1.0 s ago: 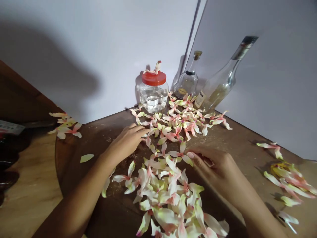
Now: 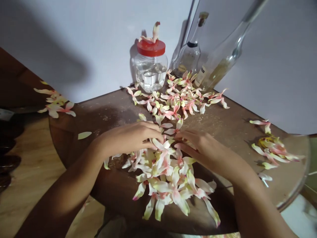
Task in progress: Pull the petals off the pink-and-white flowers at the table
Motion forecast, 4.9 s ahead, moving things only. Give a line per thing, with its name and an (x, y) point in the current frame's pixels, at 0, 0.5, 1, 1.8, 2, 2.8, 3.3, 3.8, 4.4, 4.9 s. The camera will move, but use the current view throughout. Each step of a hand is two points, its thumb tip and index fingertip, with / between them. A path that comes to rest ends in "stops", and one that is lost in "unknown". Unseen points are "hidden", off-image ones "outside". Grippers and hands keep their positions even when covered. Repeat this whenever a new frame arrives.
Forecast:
heap of pink-and-white flowers: (168, 173) (152, 174) (153, 171) (154, 174) (163, 187) hidden hidden hidden hidden hidden
left hand: (158, 146)/(164, 148) (135, 138)/(140, 135) (127, 172)/(141, 135) (136, 181)/(157, 149) (152, 199)/(172, 164) outside (164, 233)/(170, 228) outside outside outside
right hand: (178, 147)/(171, 141) (173, 159)/(170, 161) (183, 193)/(182, 161) (166, 181)/(162, 141) (170, 186)/(164, 147) outside outside/(188, 231) outside outside outside/(193, 231)

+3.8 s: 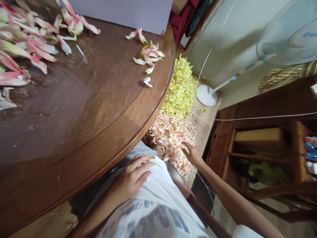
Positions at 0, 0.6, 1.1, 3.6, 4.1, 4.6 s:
left hand: (148, 169)/(156, 163) (142, 173)/(149, 168) (145, 171)/(149, 165) unknown
right hand: (182, 149)/(181, 143) (174, 160)/(169, 152) (168, 155)/(163, 151) (186, 138)/(183, 126) (159, 189)/(149, 175) (158, 109)/(159, 100)

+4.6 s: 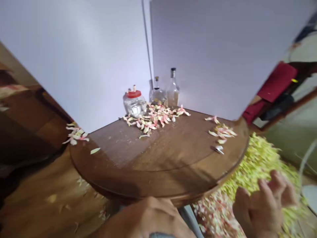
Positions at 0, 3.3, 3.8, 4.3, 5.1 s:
left hand: outside (149, 126)/(152, 126) (147, 129)/(151, 130) (145, 127)/(152, 132) (150, 127)/(152, 125)

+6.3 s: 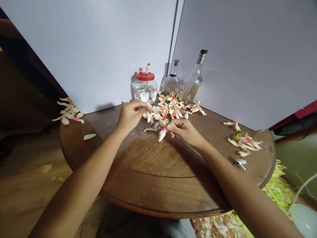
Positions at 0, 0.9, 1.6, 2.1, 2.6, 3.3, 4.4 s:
pink-and-white flower: (163, 130) (148, 149) stops
pink-and-white flower: hidden (157, 126) (166, 126) (160, 141) stops
left hand: (150, 108)/(149, 109) (160, 125)/(161, 123) (133, 96)/(135, 100) (163, 124)/(166, 119) (163, 123)/(164, 122) (163, 124)/(164, 126) (155, 117)/(154, 118)
right hand: (166, 126)/(171, 135) (161, 128)/(167, 137) (172, 119)/(177, 130) (167, 124)/(169, 134) (163, 127)/(171, 135) (163, 130)/(167, 139) (162, 129)/(170, 139)

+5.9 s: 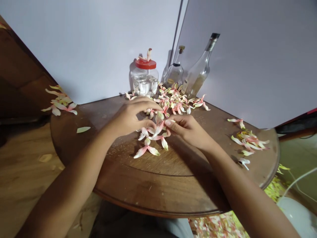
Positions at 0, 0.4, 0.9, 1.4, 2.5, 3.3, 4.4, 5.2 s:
pink-and-white flower: (161, 138) (161, 138) (165, 125) (165, 125) (160, 126) hidden hidden hidden
pink-and-white flower: (158, 124) (141, 128) stops
left hand: (158, 123)/(160, 114) (147, 119)/(147, 116) (163, 125)/(164, 123) (166, 129)/(169, 124) (145, 115)/(144, 112) (160, 130)/(166, 132) (127, 86)/(127, 88) unknown
right hand: (167, 124)/(167, 134) (163, 137)/(161, 136) (163, 130)/(167, 126) (164, 128)/(167, 125) (167, 125)/(172, 131) (163, 136)/(160, 138) (169, 124)/(174, 131) (171, 124)/(178, 131)

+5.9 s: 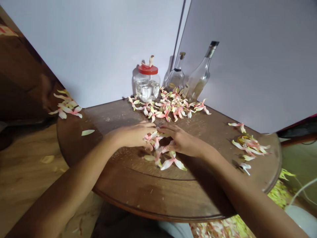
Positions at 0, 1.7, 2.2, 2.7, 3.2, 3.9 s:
pile of pink-and-white flowers: (171, 106) (171, 106) (171, 106) (171, 106) (171, 106) (166, 112)

